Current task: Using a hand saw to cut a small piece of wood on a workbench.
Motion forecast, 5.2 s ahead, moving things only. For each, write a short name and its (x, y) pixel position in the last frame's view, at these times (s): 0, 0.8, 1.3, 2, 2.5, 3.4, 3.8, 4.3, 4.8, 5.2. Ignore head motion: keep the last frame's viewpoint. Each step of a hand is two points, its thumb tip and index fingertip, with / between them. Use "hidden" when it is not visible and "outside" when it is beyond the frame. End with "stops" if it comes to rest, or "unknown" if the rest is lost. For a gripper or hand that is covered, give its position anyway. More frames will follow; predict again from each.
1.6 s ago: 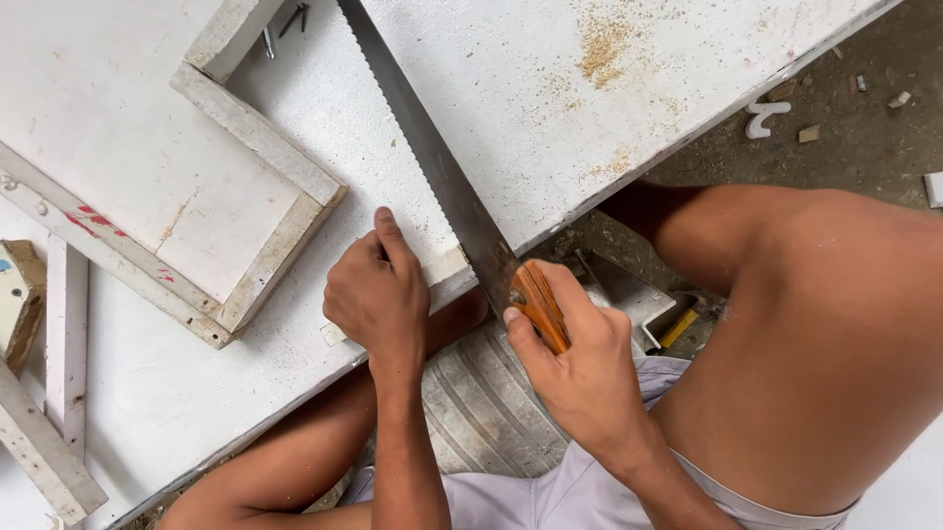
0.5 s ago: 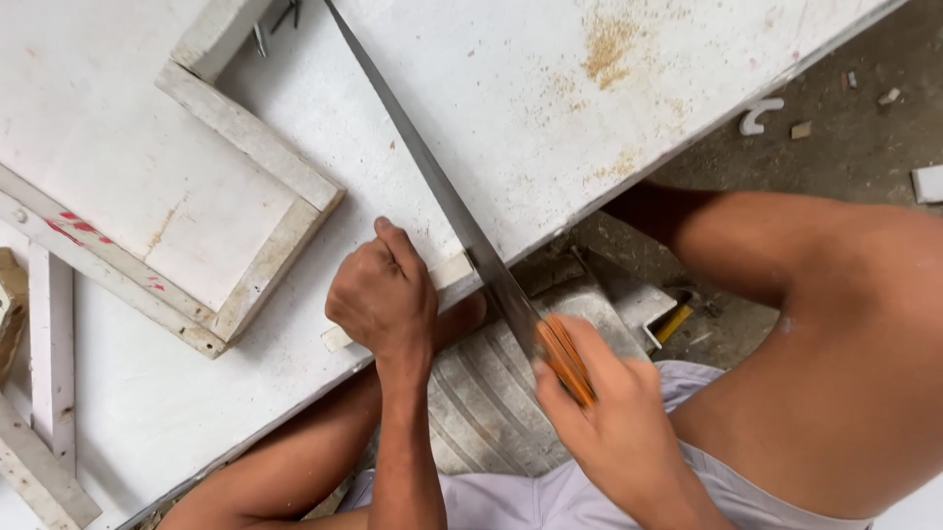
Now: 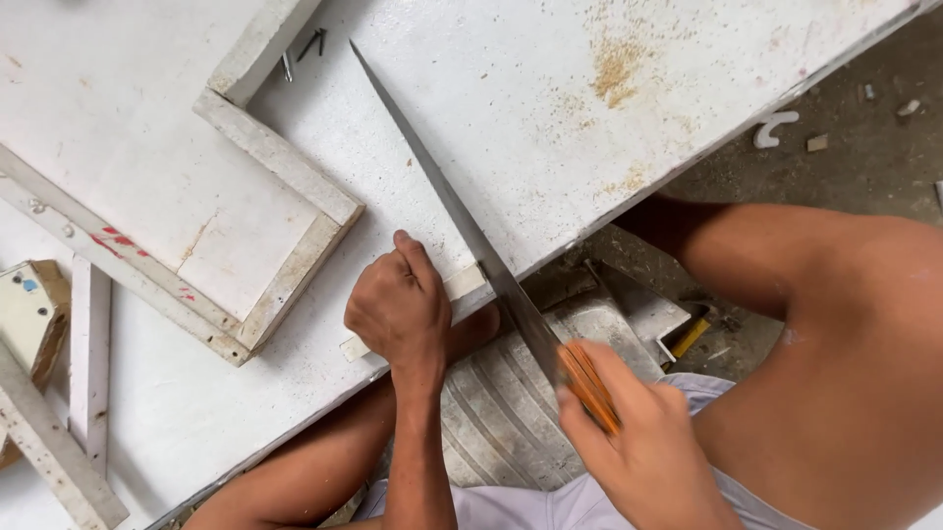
hand saw with orange and blue handle: (498, 277) (537, 76) (522, 87) stops
short white wood strip: (415, 311) (382, 321) (708, 319) hidden hidden hidden hidden hidden hidden hidden
left hand: (399, 239)/(415, 300) (400, 327)/(381, 308) outside/(588, 403) (537, 369)/(530, 372) (540, 356)/(530, 368) (534, 355)/(523, 362) (544, 354)/(528, 360) (538, 365)/(523, 368) (535, 351)/(522, 362) (541, 351)/(524, 360)
right hand: (564, 395)/(561, 375) (558, 122)/(569, 154) (753, 484)/(738, 433) (729, 240)/(725, 240) (701, 234)/(701, 232) (719, 244)/(710, 235) (709, 256)/(699, 248) (756, 330)/(741, 295) (686, 281)/(708, 257) (682, 259)/(702, 258)

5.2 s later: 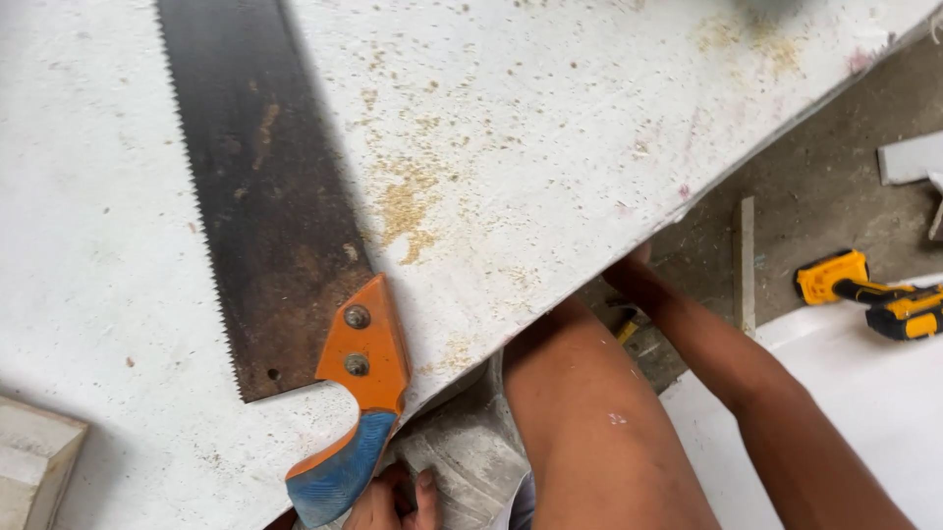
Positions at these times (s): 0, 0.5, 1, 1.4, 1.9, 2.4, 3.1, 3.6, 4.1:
short white wood strip: hidden (654, 291) (681, 319) (700, 340) (720, 361) hidden hidden (686, 210) outside
left hand: (422, 468)/(407, 474) (424, 478)/(405, 498) (424, 480)/(401, 481) (427, 474)/(404, 474) unknown
right hand: (603, 261)/(625, 253) (662, 304)/(645, 284) (630, 295)/(630, 275) (609, 271)/(604, 263) (703, 363)/(712, 373) (610, 252)/(614, 246) (596, 258)/(607, 265) (684, 265)/(694, 236) outside

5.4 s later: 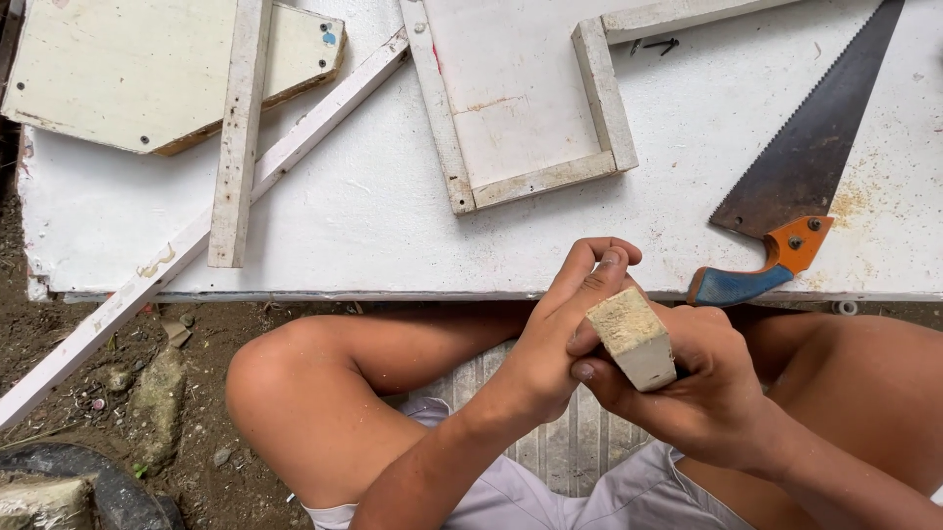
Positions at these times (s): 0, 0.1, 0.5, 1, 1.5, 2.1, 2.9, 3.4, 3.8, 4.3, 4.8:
short white wood strip: (634, 342) (634, 341) (633, 363) (605, 269) (514, 135) (523, 146) (528, 154) (530, 157) (535, 156) stops
left hand: (615, 254)/(636, 271) (612, 254)/(636, 267) (559, 252)/(597, 252) (538, 290)/(511, 288) (465, 165)/(452, 137) (469, 170)/(463, 147) (459, 168)/(468, 155) (463, 169)/(468, 161) (473, 178)/(474, 162) (485, 177)/(481, 156) (483, 176)/(476, 158)
right hand: (587, 367)/(581, 352) (586, 367)/(582, 355) (578, 375)/(598, 355) (597, 307)/(614, 253) (571, 136)/(552, 111) (584, 148)/(567, 124) (593, 147)/(574, 136) (590, 152)/(569, 135) (609, 143)/(584, 128) (617, 136)/(590, 123) (620, 138)/(592, 127)

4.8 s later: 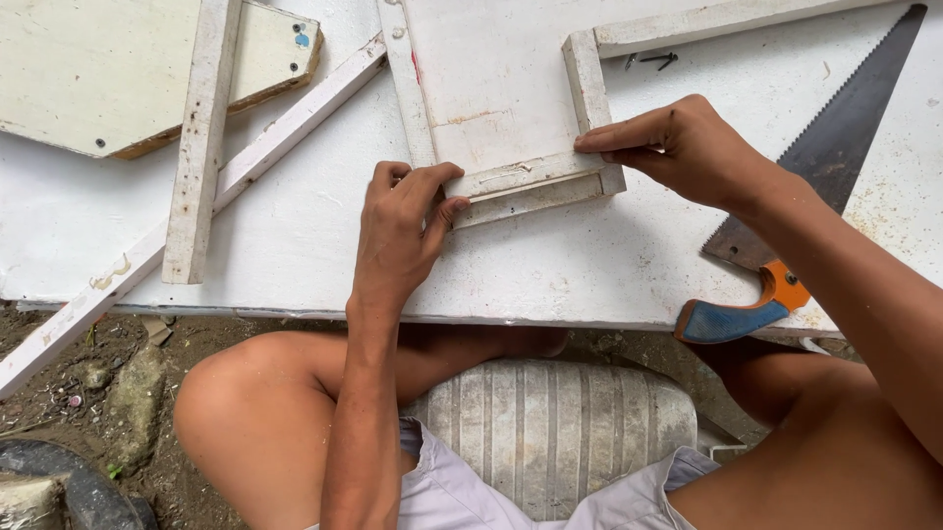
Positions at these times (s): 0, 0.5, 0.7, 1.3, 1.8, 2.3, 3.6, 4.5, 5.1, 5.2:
hand saw with orange and blue handle: (810, 174) (810, 174) (810, 174) (810, 174) (810, 174) (777, 198) (787, 194) (781, 201) (795, 210) (824, 215)
left hand: (462, 196)/(457, 176) (580, 177)/(550, 166) (578, 170)/(546, 172) (575, 175)/(545, 177) (571, 175)/(539, 177) (565, 187)/(546, 165) (597, 173)/(551, 171) (581, 129)/(535, 185) (581, 125)/(535, 185) (603, 125)/(550, 183)
right hand: (613, 159)/(583, 146) (604, 140)/(606, 126) outside/(704, 35) outside outside (737, 304)/(716, 346) (747, 311)/(720, 331) (745, 306)/(724, 346) (781, 328)/(778, 345) (803, 335)/(821, 345)

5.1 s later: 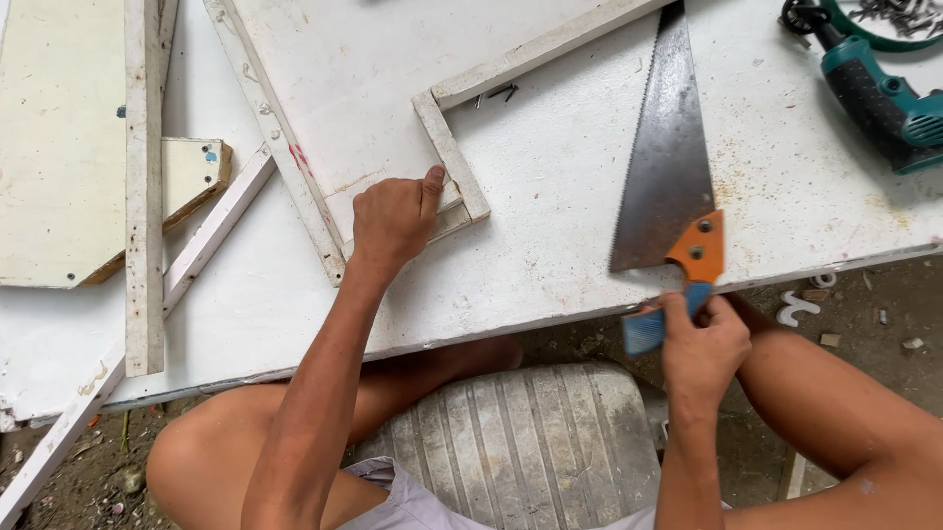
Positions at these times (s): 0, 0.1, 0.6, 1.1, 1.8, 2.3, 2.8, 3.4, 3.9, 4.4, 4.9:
hand saw with orange and blue handle: (666, 184) (689, 183) (639, 270) (602, 260) (608, 275) (606, 278) (604, 278) (604, 295) (604, 291) (602, 289) (590, 279)
short white wood strip: (404, 222) (404, 221) (514, 294) stops
left hand: (434, 165)/(423, 221) (443, 162)/(430, 217) (566, 257)/(548, 281) (559, 255)/(542, 279) (546, 256)/(540, 283) stops
right hand: (671, 293)/(672, 309) (689, 295)/(708, 300) (640, 396)/(644, 419) (605, 376)/(614, 400) (613, 398)/(617, 418) (614, 403)/(617, 421) (612, 404)/(615, 423) (615, 423)/(618, 442) (612, 419)/(618, 441) (608, 415)/(613, 438) (594, 406)/(601, 420)

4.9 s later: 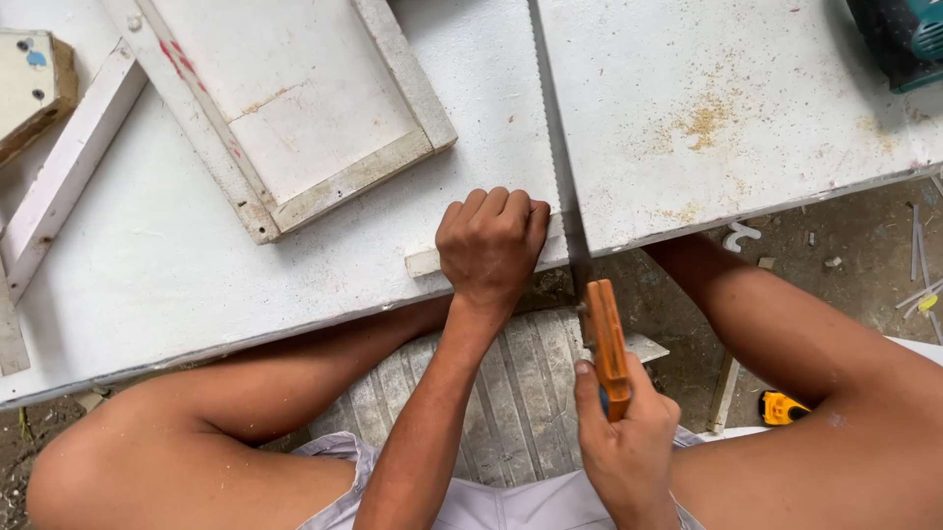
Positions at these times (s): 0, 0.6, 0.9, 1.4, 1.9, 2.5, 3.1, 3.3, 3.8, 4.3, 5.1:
hand saw with orange and blue handle: (572, 224) (579, 241) (599, 235) (577, 216) (579, 224) (585, 239) (589, 241) (591, 244) (585, 238) (580, 241) (578, 253)
left hand: (525, 195)/(518, 228) (521, 196)/(517, 230) (522, 196)/(517, 230) (523, 196)/(517, 231) (507, 243)/(518, 218) (481, 230)/(519, 220) (505, 233)/(520, 220) stops
right hand: (580, 368)/(586, 381) (592, 381)/(593, 394) (606, 376)/(607, 386) (591, 358)/(593, 363) (591, 354)/(619, 342) (600, 376)/(632, 325) (607, 374)/(645, 324) (609, 375)/(649, 325) (601, 371)/(639, 316) (599, 373)/(630, 322) (597, 398)/(622, 346)

